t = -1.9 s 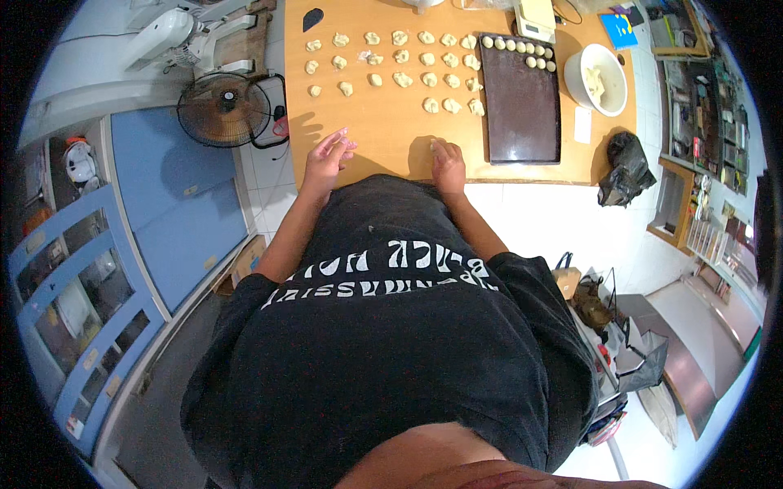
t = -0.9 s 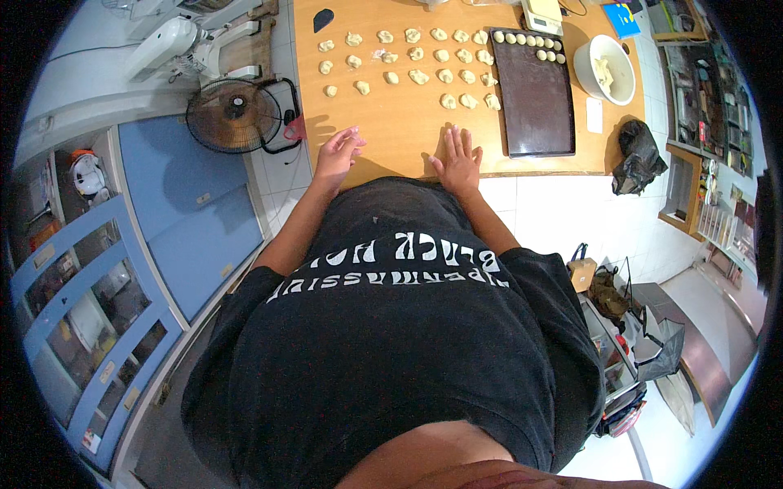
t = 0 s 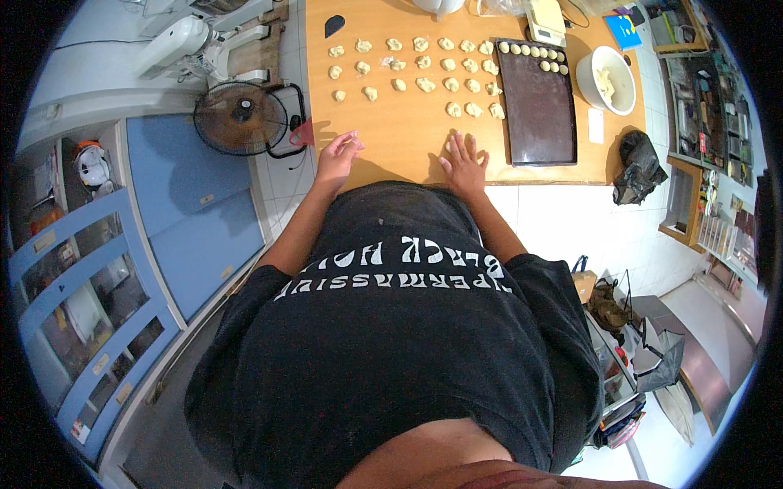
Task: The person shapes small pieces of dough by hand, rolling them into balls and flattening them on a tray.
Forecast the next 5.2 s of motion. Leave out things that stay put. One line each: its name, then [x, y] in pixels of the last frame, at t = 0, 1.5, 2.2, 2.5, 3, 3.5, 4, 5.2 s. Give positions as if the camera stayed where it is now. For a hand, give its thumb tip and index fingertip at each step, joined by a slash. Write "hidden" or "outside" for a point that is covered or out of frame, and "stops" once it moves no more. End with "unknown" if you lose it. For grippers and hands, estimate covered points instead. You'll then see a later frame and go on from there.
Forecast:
small pale yellow dough piece: [454, 133] [437, 143] hidden hidden hidden hidden hidden hidden
left hand: [357, 140]/[357, 134] [346, 137]/[347, 133] [332, 149]/[334, 143] [327, 155]/[330, 150] [321, 164]/[326, 157] [322, 176]/[324, 169] [343, 182]/[343, 178] [371, 152]/[349, 127]
right hand: [444, 160]/[453, 137] [438, 152]/[439, 126] [398, 140]/[405, 111] [407, 141]/[411, 110] [408, 137]/[406, 109] [409, 133]/[402, 108] [413, 131]/[411, 109] [418, 164]/[416, 142]

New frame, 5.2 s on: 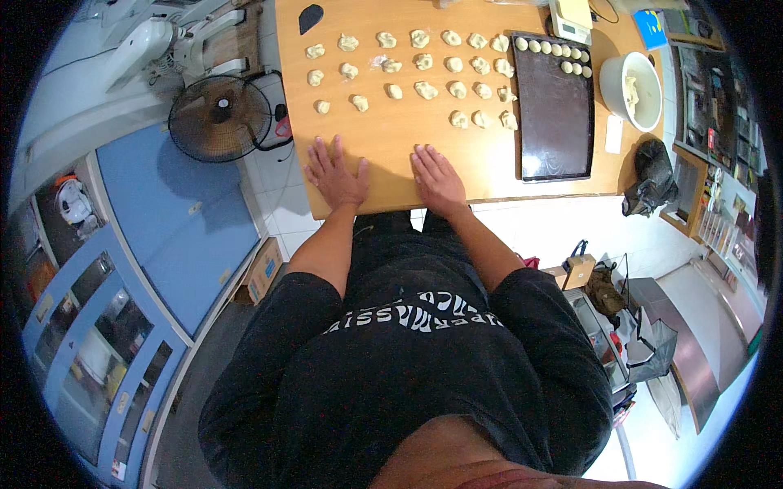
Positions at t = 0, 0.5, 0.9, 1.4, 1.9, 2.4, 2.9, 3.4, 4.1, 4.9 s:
small pale yellow dough piece: hidden [407, 149] hidden hidden hidden hidden hidden hidden hidden [437, 135]
right hand: [418, 179]/[415, 154] [412, 179]/[407, 156] [391, 170]/[390, 145] [394, 174]/[392, 150] [394, 162]/[404, 133] [402, 150]/[422, 120] [414, 156]/[436, 127] [419, 156]/[437, 129] [394, 173]/[405, 143] [416, 168]/[436, 139]

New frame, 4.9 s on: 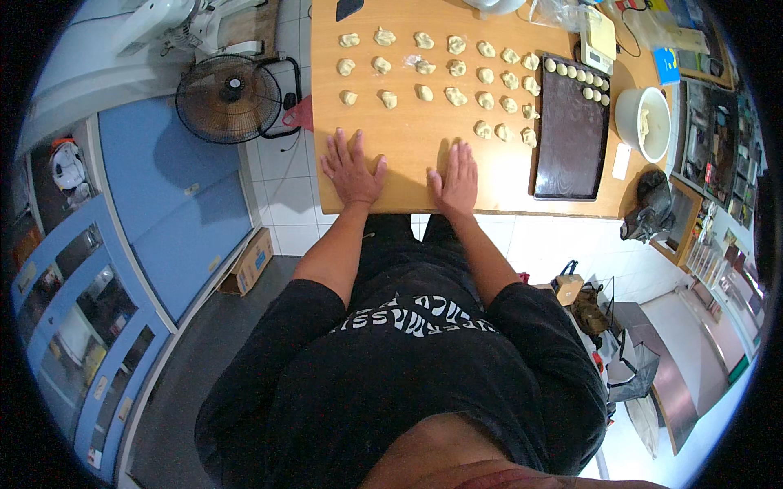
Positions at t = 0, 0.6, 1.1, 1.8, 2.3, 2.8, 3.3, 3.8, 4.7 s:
right hand: [432, 172]/[456, 146] [430, 178]/[447, 151] [418, 189]/[430, 158] [433, 169]/[450, 142] [421, 186]/[439, 154] [405, 177]/[426, 145] [406, 163]/[426, 133] [417, 157]/[436, 128] [423, 182]/[435, 150]

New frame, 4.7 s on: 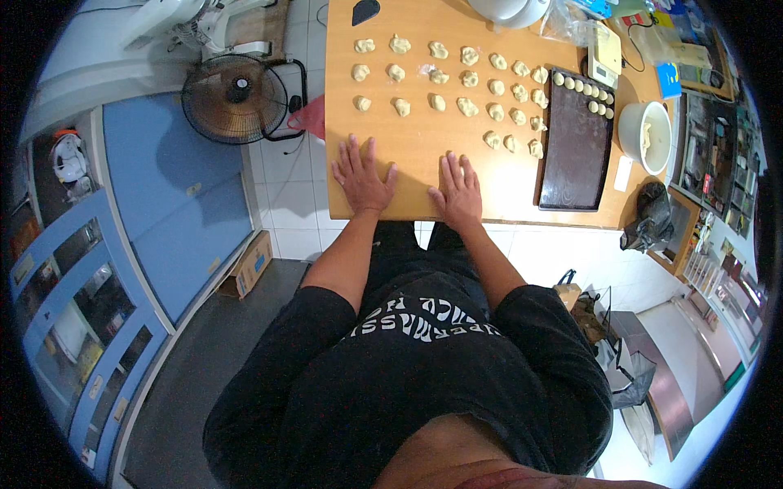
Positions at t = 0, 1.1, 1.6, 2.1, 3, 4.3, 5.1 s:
right hand: [431, 190]/[444, 159] [425, 198]/[429, 171] [415, 185]/[423, 152] [417, 177]/[428, 142] [424, 211]/[431, 180] [422, 216]/[427, 187] [437, 173]/[456, 145]

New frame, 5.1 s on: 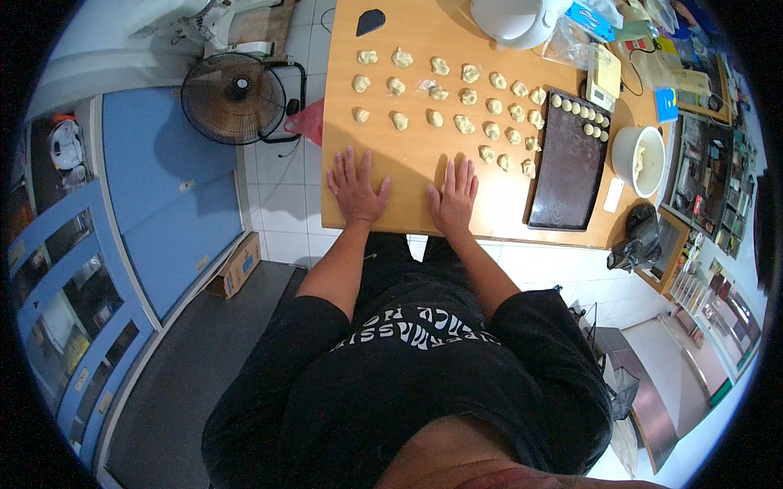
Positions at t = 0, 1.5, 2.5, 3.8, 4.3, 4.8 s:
small pale yellow dough piece: hidden hidden hidden [475, 186] [441, 191] [445, 180]
right hand: [430, 188]/[450, 160] [412, 202]/[424, 171] [435, 203]/[442, 176] [454, 196]/[466, 172] [424, 209]/[431, 182] [418, 210]/[426, 179]

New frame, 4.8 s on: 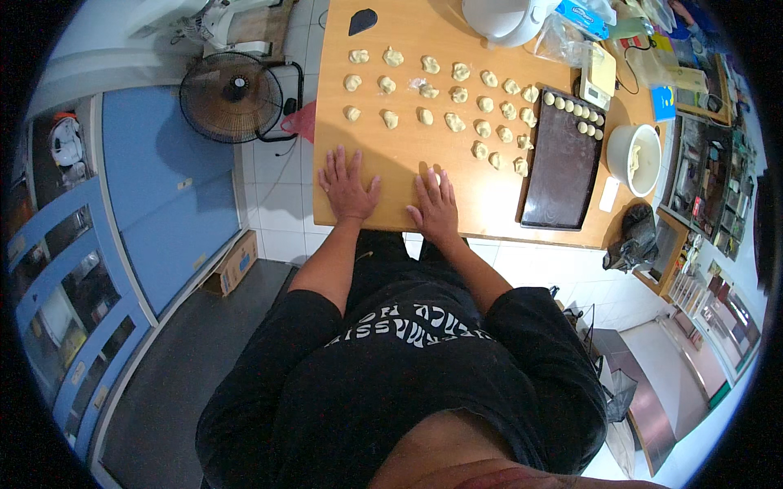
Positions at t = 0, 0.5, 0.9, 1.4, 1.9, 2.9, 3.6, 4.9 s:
small pale yellow dough piece: [437, 178] hidden hidden hidden hidden [463, 190] [478, 191] [562, 198]
right hand: [410, 208]/[417, 177] [401, 183]/[415, 151] [433, 180]/[449, 155] [420, 198]/[431, 172] [448, 179]/[448, 166] [460, 188]/[466, 179] [478, 190]/[485, 172] [563, 197]/[560, 189]

